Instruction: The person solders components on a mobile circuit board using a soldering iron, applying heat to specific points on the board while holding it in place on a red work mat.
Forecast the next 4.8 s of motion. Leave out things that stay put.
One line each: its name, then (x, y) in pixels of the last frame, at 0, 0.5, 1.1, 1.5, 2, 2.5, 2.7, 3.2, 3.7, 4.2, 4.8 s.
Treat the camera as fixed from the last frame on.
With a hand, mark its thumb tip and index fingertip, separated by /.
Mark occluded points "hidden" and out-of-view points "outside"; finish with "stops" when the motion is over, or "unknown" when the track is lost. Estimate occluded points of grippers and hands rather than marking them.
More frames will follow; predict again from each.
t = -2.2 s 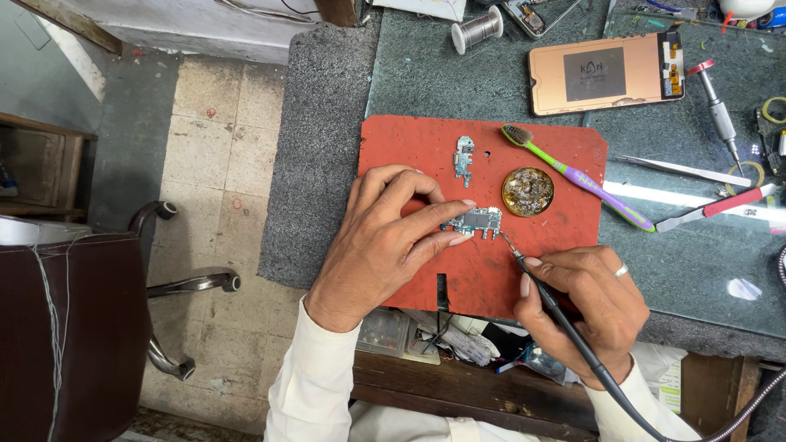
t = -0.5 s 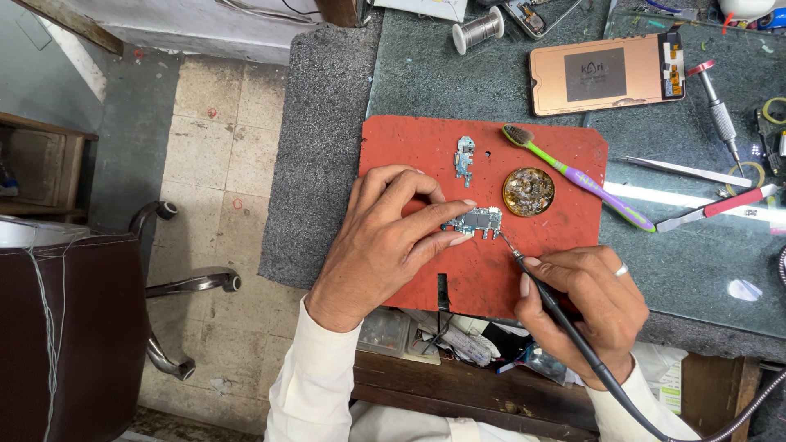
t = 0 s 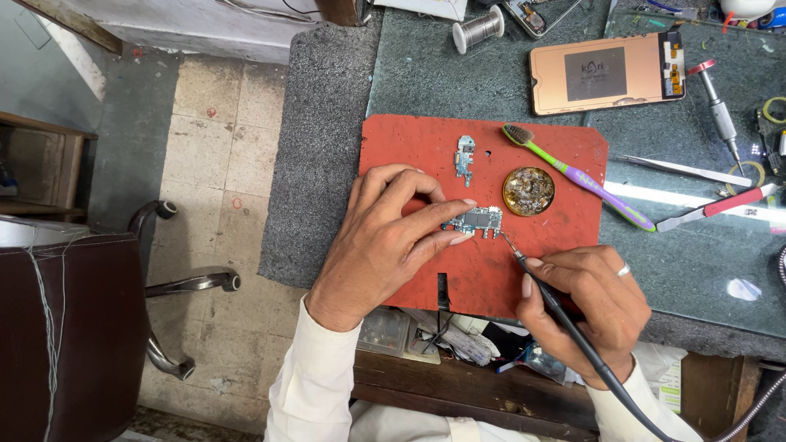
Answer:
black soldering iron: (569, 325) (571, 327) (569, 326) (584, 329) (611, 333) (602, 306) (593, 303) (588, 301) (568, 319) stops
right hand: (528, 278)/(537, 268) (527, 279)/(536, 270) (529, 278)/(537, 269) (547, 276)/(555, 271) (576, 272)/(582, 271) (559, 248)/(569, 247) (547, 245)/(559, 237) (543, 247)/(552, 238) (527, 271)/(536, 262) stops

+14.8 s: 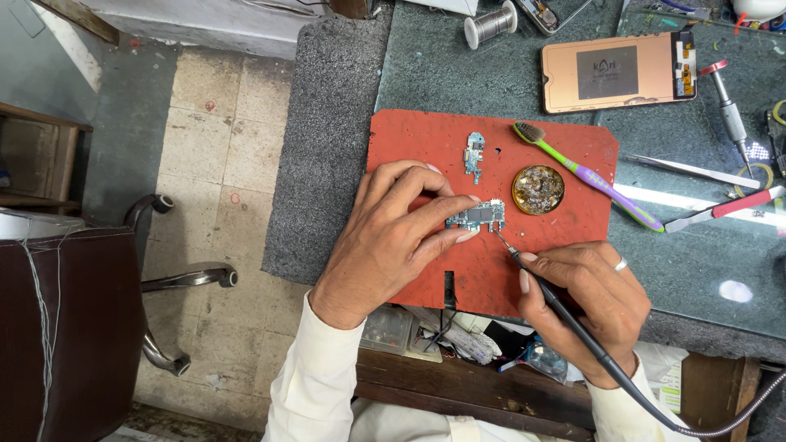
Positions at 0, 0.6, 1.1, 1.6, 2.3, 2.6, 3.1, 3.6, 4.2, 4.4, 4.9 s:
black soldering iron: (569, 319) (569, 316) (570, 317) (584, 326) (562, 333) (560, 326) stops
left hand: (464, 242)/(469, 205) (464, 240)/(470, 205) (466, 241)/(472, 206) (467, 243)/(472, 205) (457, 231)/(468, 207) stops
right hand: (525, 274)/(531, 260) (527, 274)/(533, 262) (528, 274)/(534, 263) (537, 277)/(545, 271) (520, 281)/(526, 271) (518, 278)/(525, 267) stops

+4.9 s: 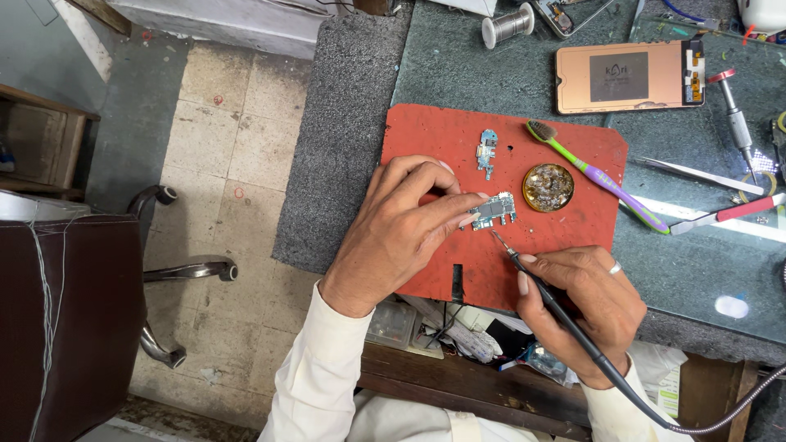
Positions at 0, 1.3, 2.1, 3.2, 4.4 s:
black soldering iron: (566, 319) (558, 316) (559, 317) (592, 307) (575, 303)

